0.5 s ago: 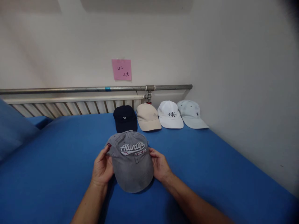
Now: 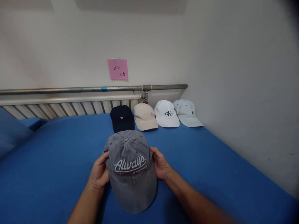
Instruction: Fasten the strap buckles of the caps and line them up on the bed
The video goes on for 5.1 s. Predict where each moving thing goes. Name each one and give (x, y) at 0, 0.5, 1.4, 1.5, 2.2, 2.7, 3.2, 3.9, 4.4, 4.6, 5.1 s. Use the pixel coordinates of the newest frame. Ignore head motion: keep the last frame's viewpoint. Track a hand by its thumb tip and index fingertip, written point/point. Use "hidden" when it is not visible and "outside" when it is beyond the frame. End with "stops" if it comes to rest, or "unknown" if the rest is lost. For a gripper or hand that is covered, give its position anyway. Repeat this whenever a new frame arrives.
gray cap with white "Always" lettering: (131, 170) (136, 175) (133, 178) (131, 179) (131, 172) (132, 172) (130, 173) (128, 171) (129, 177) stops
left hand: (112, 153)/(112, 147) (117, 153)/(122, 147) (113, 150)/(117, 147) (112, 150)/(116, 147) (114, 150)/(117, 148) (115, 151)/(118, 148) (109, 158)/(110, 151) (103, 159)/(101, 155) (107, 156)/(107, 153) (108, 159)/(108, 154) unknown
right hand: (148, 148)/(142, 150) (153, 148)/(145, 151) (151, 145)/(147, 147) (150, 145)/(146, 147) (150, 149)/(148, 148) (149, 149)/(148, 147) (148, 150)/(147, 146) (148, 146)/(143, 148) (150, 143)/(145, 147) (148, 147)/(145, 145) (149, 144)/(148, 145)

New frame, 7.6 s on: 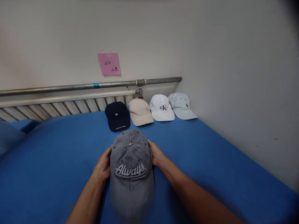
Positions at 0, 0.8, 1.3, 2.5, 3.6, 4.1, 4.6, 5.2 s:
left hand: (118, 147)/(122, 143) (116, 147)/(120, 144) (115, 147)/(120, 145) (114, 148)/(118, 145) (113, 148)/(117, 144) (112, 158)/(116, 152) (111, 176)/(113, 175) (109, 189)/(101, 183)

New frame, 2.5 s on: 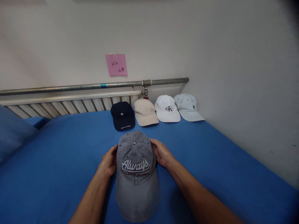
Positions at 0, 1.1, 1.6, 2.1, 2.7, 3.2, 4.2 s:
left hand: (119, 146)/(124, 144) (119, 147)/(122, 143) (118, 157)/(121, 151) (116, 174)/(118, 173) (115, 187)/(107, 180) (113, 196)/(110, 189) (112, 198)/(115, 194)

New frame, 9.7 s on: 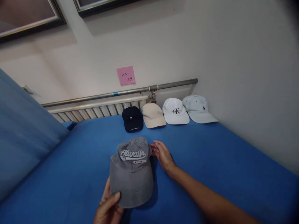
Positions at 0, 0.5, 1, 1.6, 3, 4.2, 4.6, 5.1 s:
gray cap with white "Always" lettering: (132, 171) (105, 130) (113, 123) (115, 126) (115, 124) (114, 126) stops
left hand: (119, 188)/(115, 171) (97, 137)/(93, 129) (110, 129)/(108, 126) (106, 129)/(107, 128) (119, 131)/(111, 125) (137, 143)/(133, 138) (146, 138)/(144, 136) (140, 140)/(133, 134)
right hand: (156, 142)/(152, 142) (153, 142)/(150, 144) (152, 142)/(149, 144) (149, 144)/(147, 146) (145, 149)/(142, 150) (162, 144)/(158, 144) (173, 135)/(170, 135) (170, 139)/(168, 128)

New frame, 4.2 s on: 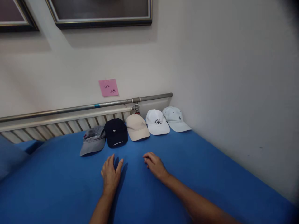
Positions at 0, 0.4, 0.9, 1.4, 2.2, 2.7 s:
left hand: (120, 159)/(115, 154) (130, 153)/(128, 150) (123, 156)/(116, 149) (118, 154)/(105, 143) (126, 162)/(124, 165) unknown
right hand: (147, 158)/(142, 159) (156, 146)/(153, 146) (154, 151)/(151, 140) (161, 144)/(161, 130) (185, 133)/(186, 131) (186, 126)/(183, 126)

